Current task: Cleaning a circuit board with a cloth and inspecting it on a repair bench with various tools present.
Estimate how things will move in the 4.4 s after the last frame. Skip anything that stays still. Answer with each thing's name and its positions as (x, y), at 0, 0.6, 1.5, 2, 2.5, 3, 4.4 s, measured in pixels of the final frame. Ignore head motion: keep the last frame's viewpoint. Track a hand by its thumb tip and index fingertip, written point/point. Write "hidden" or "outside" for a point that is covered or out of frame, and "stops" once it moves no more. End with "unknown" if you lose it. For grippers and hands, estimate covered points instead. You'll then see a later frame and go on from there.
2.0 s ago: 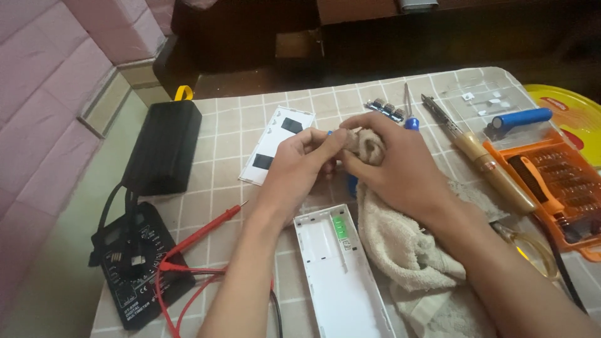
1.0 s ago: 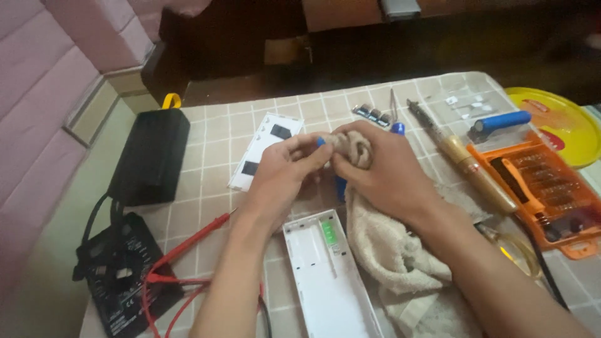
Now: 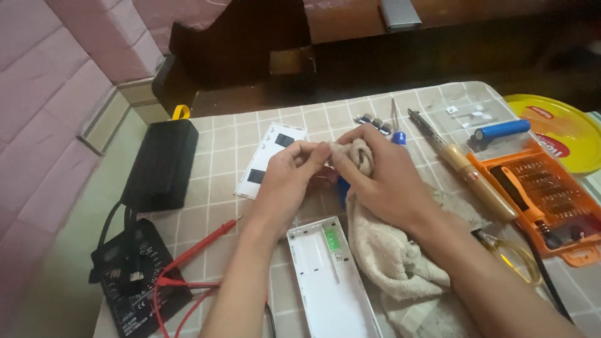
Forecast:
blue cylindrical battery: (328, 147) hidden hidden (321, 152) (312, 146) (309, 143) (303, 145)
left hand: (330, 146)/(335, 155) (329, 150)/(337, 155) (322, 142)/(328, 153) (316, 135)/(321, 164) (322, 138)/(331, 153) (305, 141)/(319, 160) (315, 135)/(322, 157)
right hand: (331, 154)/(339, 154) (331, 158)/(332, 150) (329, 161)/(329, 148) (329, 154)/(327, 145) (328, 159)/(325, 141) (326, 173)/(313, 153) (321, 176)/(326, 165)

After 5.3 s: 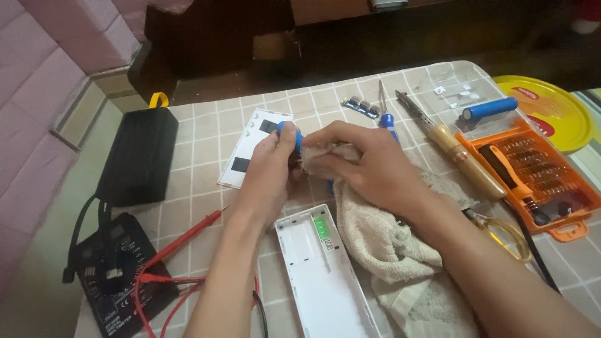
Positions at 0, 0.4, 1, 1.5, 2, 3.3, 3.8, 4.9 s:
left hand: (290, 121)/(304, 150) (295, 121)/(302, 153) (296, 118)/(303, 150) (300, 120)/(299, 151) (300, 120)/(298, 152) (313, 126)/(306, 152) (301, 138)/(304, 146) (309, 123)/(310, 155)
right hand: (314, 161)/(305, 146) (318, 155)/(309, 151) (313, 160)/(308, 148) (309, 165)/(313, 148) (310, 158)/(318, 153) (310, 157)/(321, 149) (311, 153)/(318, 139) (315, 147)/(311, 131)

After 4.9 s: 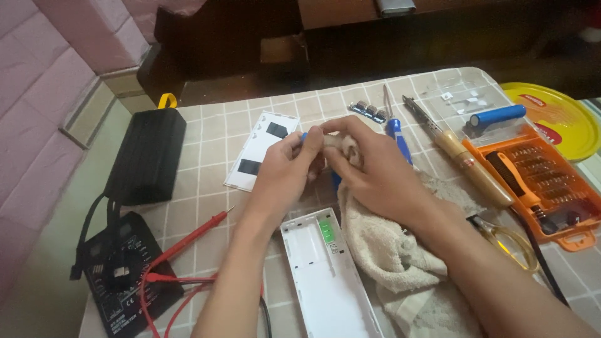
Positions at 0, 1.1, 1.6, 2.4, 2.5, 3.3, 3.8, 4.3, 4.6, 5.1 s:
left hand: (319, 126)/(319, 159) (325, 125)/(327, 163) (321, 127)/(331, 165) (304, 121)/(315, 162) (313, 125)/(318, 161) (305, 121)/(316, 158) (294, 121)/(319, 158) (315, 123)/(319, 165) (321, 127)/(340, 147) (310, 122)/(329, 156)
right hand: (324, 150)/(320, 134) (324, 152)/(325, 141) (324, 148)/(324, 140) (320, 149)/(324, 140) (320, 149)/(331, 147) (322, 150)/(331, 142) (317, 165)/(327, 145) (319, 155)/(325, 139) (322, 153)/(324, 137) (323, 141)/(325, 135)

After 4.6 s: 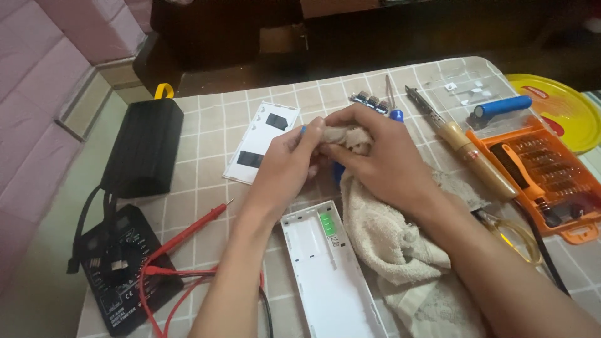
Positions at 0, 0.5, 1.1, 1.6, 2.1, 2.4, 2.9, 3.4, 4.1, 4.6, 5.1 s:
left hand: (323, 120)/(342, 140) (311, 115)/(331, 149) (317, 115)/(329, 152) (318, 116)/(323, 155) (318, 115)/(321, 156) (317, 115)/(321, 155) (318, 114)/(320, 155) (318, 115)/(321, 154) (317, 115)/(323, 154) (318, 114)/(323, 146) (318, 114)/(318, 145)
right hand: (323, 146)/(325, 130) (324, 134)/(326, 128) (321, 142)/(330, 139) (320, 137)/(324, 136) (321, 137)/(323, 134) (321, 137)/(322, 132) (320, 137)/(323, 132) (321, 137)/(325, 134) (319, 137)/(322, 134) (321, 141)/(332, 128) (325, 140)/(334, 137)

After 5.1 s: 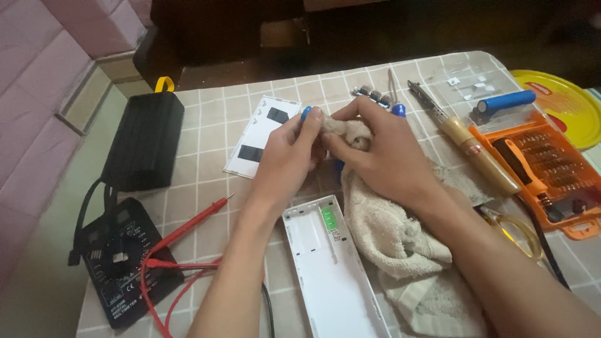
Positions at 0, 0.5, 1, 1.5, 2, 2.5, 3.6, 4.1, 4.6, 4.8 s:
blue cylindrical battery: (308, 114) (319, 127) hidden hidden hidden (314, 125) hidden (318, 122) stops
left hand: (319, 109)/(319, 140) (315, 119)/(320, 147) (327, 117)/(318, 153) (328, 113)/(341, 147) (303, 107)/(332, 147) (335, 115)/(330, 145) (321, 109)/(331, 150) (308, 106)/(322, 142) (328, 113)/(324, 145) (330, 115)/(325, 145)
right hand: (326, 135)/(335, 132) (331, 140)/(326, 125) (331, 141)/(324, 124) (320, 143)/(337, 158) (318, 137)/(327, 132) (330, 137)/(328, 128) (321, 130)/(331, 151) (329, 128)/(333, 145) (323, 132)/(332, 149) (328, 131)/(329, 139)

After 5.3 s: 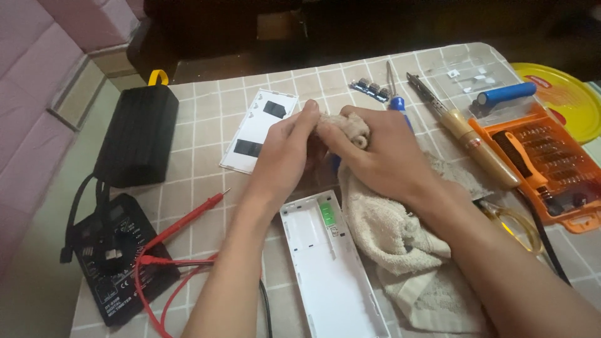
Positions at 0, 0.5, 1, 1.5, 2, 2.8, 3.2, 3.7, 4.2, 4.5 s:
left hand: (316, 103)/(328, 140) (331, 110)/(334, 135) (336, 118)/(332, 131) (315, 103)/(320, 128) (316, 103)/(321, 134) (319, 104)/(327, 133) (320, 104)/(330, 123) (328, 106)/(339, 121) (321, 102)/(333, 132) (321, 106)/(334, 138)
right hand: (320, 127)/(338, 156) (326, 129)/(336, 140) (331, 140)/(336, 137) (328, 122)/(319, 114) (326, 131)/(332, 107) (337, 115)/(341, 139) (323, 130)/(324, 131) (324, 136)/(339, 143) (325, 134)/(330, 143) (325, 127)/(340, 112)

